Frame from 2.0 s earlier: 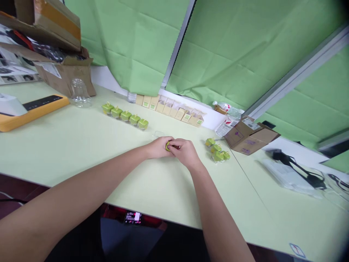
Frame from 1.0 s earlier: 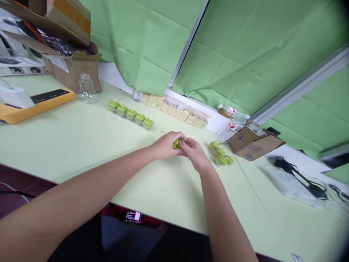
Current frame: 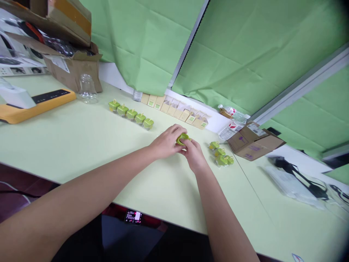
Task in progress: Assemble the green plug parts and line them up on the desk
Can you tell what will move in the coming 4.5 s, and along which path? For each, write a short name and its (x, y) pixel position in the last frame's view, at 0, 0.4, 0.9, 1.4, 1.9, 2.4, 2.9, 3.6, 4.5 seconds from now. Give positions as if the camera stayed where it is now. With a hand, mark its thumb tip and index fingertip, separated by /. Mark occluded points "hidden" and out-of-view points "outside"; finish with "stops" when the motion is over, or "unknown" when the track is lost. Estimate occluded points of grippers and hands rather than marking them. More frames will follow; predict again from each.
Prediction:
green plug shell: (183, 139) (183, 136) (185, 135) (178, 134) (177, 132) (177, 133) (175, 130) (170, 128) (172, 132)
left hand: (181, 145)/(187, 137) (184, 143)/(185, 139) (186, 143)/(188, 127) (190, 138)/(187, 135) (190, 135)/(187, 133) (192, 137)/(186, 138) (188, 134)/(183, 133) (178, 133)/(173, 127) (172, 134)/(176, 129)
right hand: (181, 140)/(179, 140) (186, 137)/(184, 139) (183, 139)/(183, 135) (176, 141)/(175, 139) (178, 141)/(176, 143) (177, 140)/(175, 145) (178, 141)/(176, 140) (181, 142)/(187, 135) (179, 137)/(184, 133)

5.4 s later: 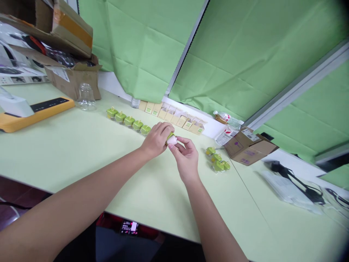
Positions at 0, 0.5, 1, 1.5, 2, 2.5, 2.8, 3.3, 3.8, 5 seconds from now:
green plug shell: (170, 136) (170, 136) (172, 138) (176, 139) (177, 138) (176, 139) (176, 139) (175, 138) (173, 137) (172, 138)
white plug insert: (172, 140) (172, 139) (174, 139) (181, 141) (182, 141) (181, 141) (180, 141) (180, 140) (178, 139) (176, 141)
left hand: (167, 138)/(173, 134) (170, 138)/(173, 134) (169, 142)/(177, 135) (170, 143)/(185, 132) (178, 132)/(180, 135) (178, 134)/(180, 137) (178, 134)/(179, 138) (178, 134)/(179, 137) (176, 131)/(178, 135) (176, 132)/(176, 139)
right hand: (171, 145)/(177, 139) (171, 145)/(176, 137) (171, 147)/(178, 137) (173, 146)/(183, 139) (176, 146)/(185, 139) (176, 146)/(183, 139) (176, 147)/(182, 138) (175, 146)/(181, 137) (178, 143)/(184, 132) (177, 144)/(178, 139)

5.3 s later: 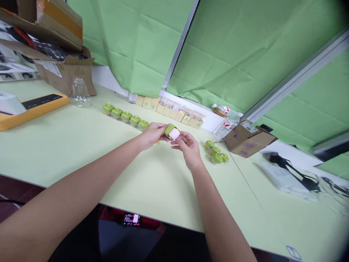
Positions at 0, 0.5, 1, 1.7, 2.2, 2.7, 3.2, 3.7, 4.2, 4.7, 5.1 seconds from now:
green plug shell: (170, 130) (171, 144) (180, 141) (170, 144) (168, 144) (157, 132) (132, 125) (106, 117) (109, 112) (106, 114) (106, 114)
clear plastic plug cover: hidden hidden (163, 137) (165, 146) hidden hidden hidden hidden hidden (105, 119) (105, 119)
green plug shell: (218, 158) (218, 158) (218, 158) (218, 158) (218, 158) (218, 158) (218, 158) (218, 158) (218, 158) (190, 151) (168, 146)
left hand: (174, 124)/(175, 131) (174, 134)/(173, 137) (162, 144)/(169, 131) (169, 154)/(169, 147) (173, 150)/(172, 145) (158, 132)/(157, 129) (154, 136)/(152, 131) (111, 119)/(102, 116) (120, 113)/(111, 103) (168, 143)/(173, 143) (163, 137)/(168, 139)
right hand: (178, 137)/(178, 134) (169, 143)/(170, 139) (182, 135)/(182, 138) (171, 140)/(169, 141) (170, 142)/(169, 143) (173, 141)/(173, 142) (173, 142)/(173, 143) (173, 143)/(171, 144) (179, 140)/(177, 141) (212, 155)/(213, 152) (174, 143)/(171, 141)

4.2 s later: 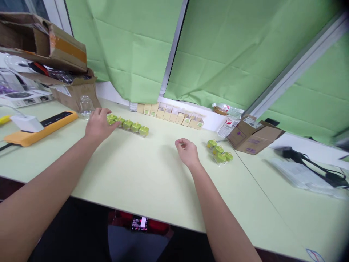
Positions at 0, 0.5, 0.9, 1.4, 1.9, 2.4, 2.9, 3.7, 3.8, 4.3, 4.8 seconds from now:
green plug shell: (220, 157) (191, 152) (167, 149) (168, 148) (172, 146) (174, 144) (167, 147) (171, 146) (171, 146) (167, 140) (170, 140)
white plug insert: hidden hidden hidden hidden (170, 148) (174, 149) (172, 148) (176, 150) (176, 150) (181, 144) (179, 147)
left hand: (121, 122)/(112, 114) (168, 146)/(173, 145) (162, 141)/(168, 142) (169, 155)/(175, 143) (172, 158)/(173, 144) (168, 150)/(171, 136) (169, 150)/(179, 142) (169, 152)/(179, 143) (168, 153)/(177, 144) (167, 146)/(170, 137) (172, 146)/(176, 134)
right hand: (178, 142)/(176, 144) (214, 154)/(215, 151) (173, 146)/(170, 143) (171, 144)/(170, 144) (176, 140)/(176, 142) (174, 144)/(175, 143) (171, 142)/(170, 143) (175, 146)/(172, 148) (175, 147)/(172, 147) (178, 146)/(180, 142) (178, 141)/(178, 139)

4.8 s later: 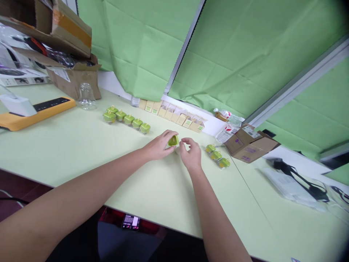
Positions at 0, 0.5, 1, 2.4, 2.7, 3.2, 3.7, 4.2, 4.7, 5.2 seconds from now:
green plug shell: (173, 140) (179, 137) (175, 139) (180, 144) stops
left hand: (174, 147)/(179, 136) (176, 139)/(176, 132) (176, 142)/(175, 143) (173, 141)/(169, 141) (175, 140)/(169, 140) (172, 140)/(167, 140) (172, 142)/(167, 141) stops

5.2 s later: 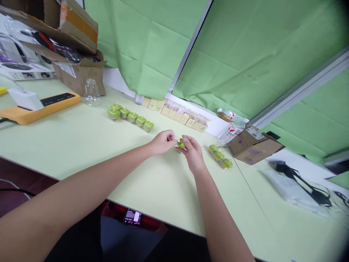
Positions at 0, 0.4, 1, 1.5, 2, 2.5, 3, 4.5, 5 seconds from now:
green plug shell: (182, 144) (181, 144) (185, 147) (170, 157) (169, 158) (170, 157) (170, 157) (174, 159) (177, 150)
small pale plug pull ring: (178, 142) (178, 141) (176, 137) (170, 136) (175, 135) (179, 138) (180, 140) (186, 138) (184, 138)
left hand: (177, 142)/(171, 141) (177, 142)/(171, 141) (178, 138)/(174, 140) (175, 139)/(174, 137) (175, 138)/(177, 136) (179, 139)/(178, 142) (178, 138)/(178, 138) (177, 171)/(180, 160) (179, 160)/(180, 151)
right hand: (184, 138)/(183, 136) (183, 139)/(183, 137) (183, 142)/(182, 138) (173, 153)/(167, 151) (172, 154)/(168, 154) (180, 142)/(178, 138) (181, 142)/(180, 140) (188, 139)/(186, 138) (185, 139)/(185, 138)

